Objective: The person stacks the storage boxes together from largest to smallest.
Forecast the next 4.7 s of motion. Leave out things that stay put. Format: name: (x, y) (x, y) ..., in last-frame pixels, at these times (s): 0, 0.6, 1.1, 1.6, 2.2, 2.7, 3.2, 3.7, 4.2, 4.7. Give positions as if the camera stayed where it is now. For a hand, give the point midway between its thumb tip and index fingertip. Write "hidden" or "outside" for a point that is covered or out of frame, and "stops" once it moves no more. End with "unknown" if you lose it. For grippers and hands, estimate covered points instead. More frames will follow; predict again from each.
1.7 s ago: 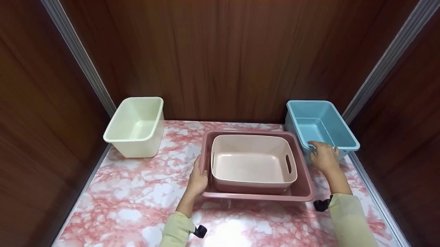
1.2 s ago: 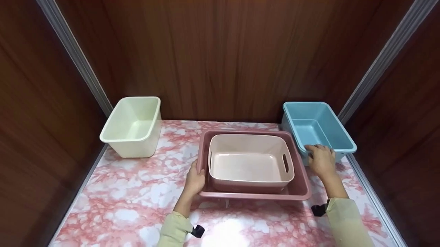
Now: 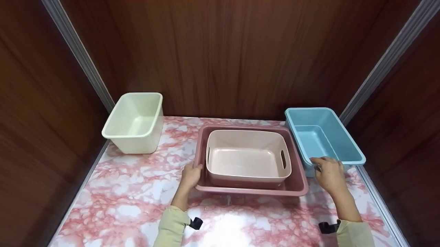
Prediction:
light blue plastic box: (322, 139) (324, 145) (326, 148) (327, 152) (328, 153) (328, 155) (329, 156) (330, 158) (331, 162) (332, 161)
right hand: (317, 161) (315, 168) (315, 172) (315, 176) (316, 179) (312, 179) (313, 182) (314, 184) (316, 189) (315, 189)

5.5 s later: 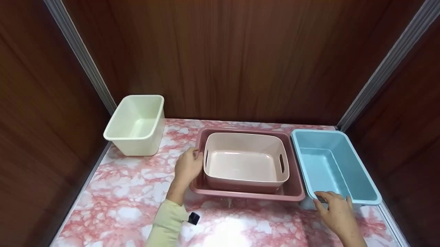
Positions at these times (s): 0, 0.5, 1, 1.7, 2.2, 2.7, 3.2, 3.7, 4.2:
light blue plastic box: (333, 168) (335, 171) (337, 174) (336, 173) (339, 175) (339, 175) (339, 175) (339, 175) (344, 172)
left hand: (205, 148) (236, 142) (263, 143) (292, 142) (305, 147) (309, 141) (314, 139) (311, 141) (312, 136)
right hand: (317, 195) (318, 198) (319, 200) (359, 206) (358, 209) (355, 207) (353, 209) (351, 207) (359, 204)

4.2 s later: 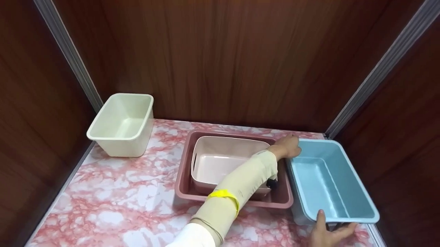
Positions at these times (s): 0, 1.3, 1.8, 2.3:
light blue plastic box: (330, 180) (322, 151) (288, 145) (263, 145)
left hand: (301, 144) (277, 115) (245, 114) (224, 121)
right hand: (343, 213) (371, 176) (341, 160) (320, 151)

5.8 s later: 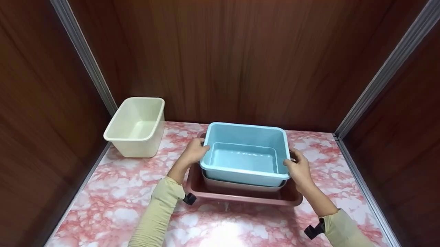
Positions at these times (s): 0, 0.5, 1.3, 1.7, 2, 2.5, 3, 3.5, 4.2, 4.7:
left hand: (213, 142) (213, 144) (211, 148) (212, 149) (212, 148) (213, 149) (212, 150) (211, 146) (209, 149) (197, 152)
right hand: (290, 152) (290, 153) (287, 155) (286, 156) (286, 156) (286, 158) stops

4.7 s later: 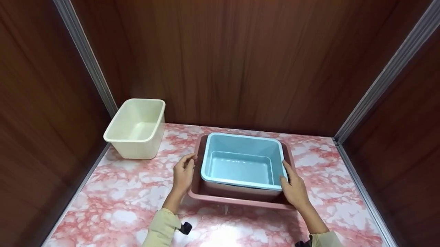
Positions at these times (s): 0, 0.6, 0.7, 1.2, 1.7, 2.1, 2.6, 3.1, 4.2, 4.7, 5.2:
cream plastic box: (136, 128) (136, 128) (136, 128) (136, 128) (138, 128) (140, 129) (144, 134) (151, 139) (163, 150) (167, 154) (167, 155)
left hand: (198, 154) (164, 143) (160, 140) (157, 134) (156, 137) (158, 140) (164, 146) (170, 154) (183, 170) (187, 174) (189, 176)

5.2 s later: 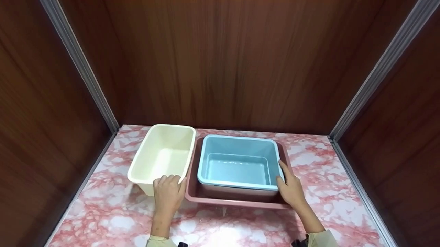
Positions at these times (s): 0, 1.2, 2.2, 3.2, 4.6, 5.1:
cream plastic box: (163, 159) (162, 163) (161, 165) (161, 166) (160, 169) (159, 169)
left hand: (187, 179) (187, 183) (184, 186) (149, 185) (147, 191) (147, 191)
right hand: (282, 165) (282, 165) (282, 166) (246, 143) (192, 129) (190, 134)

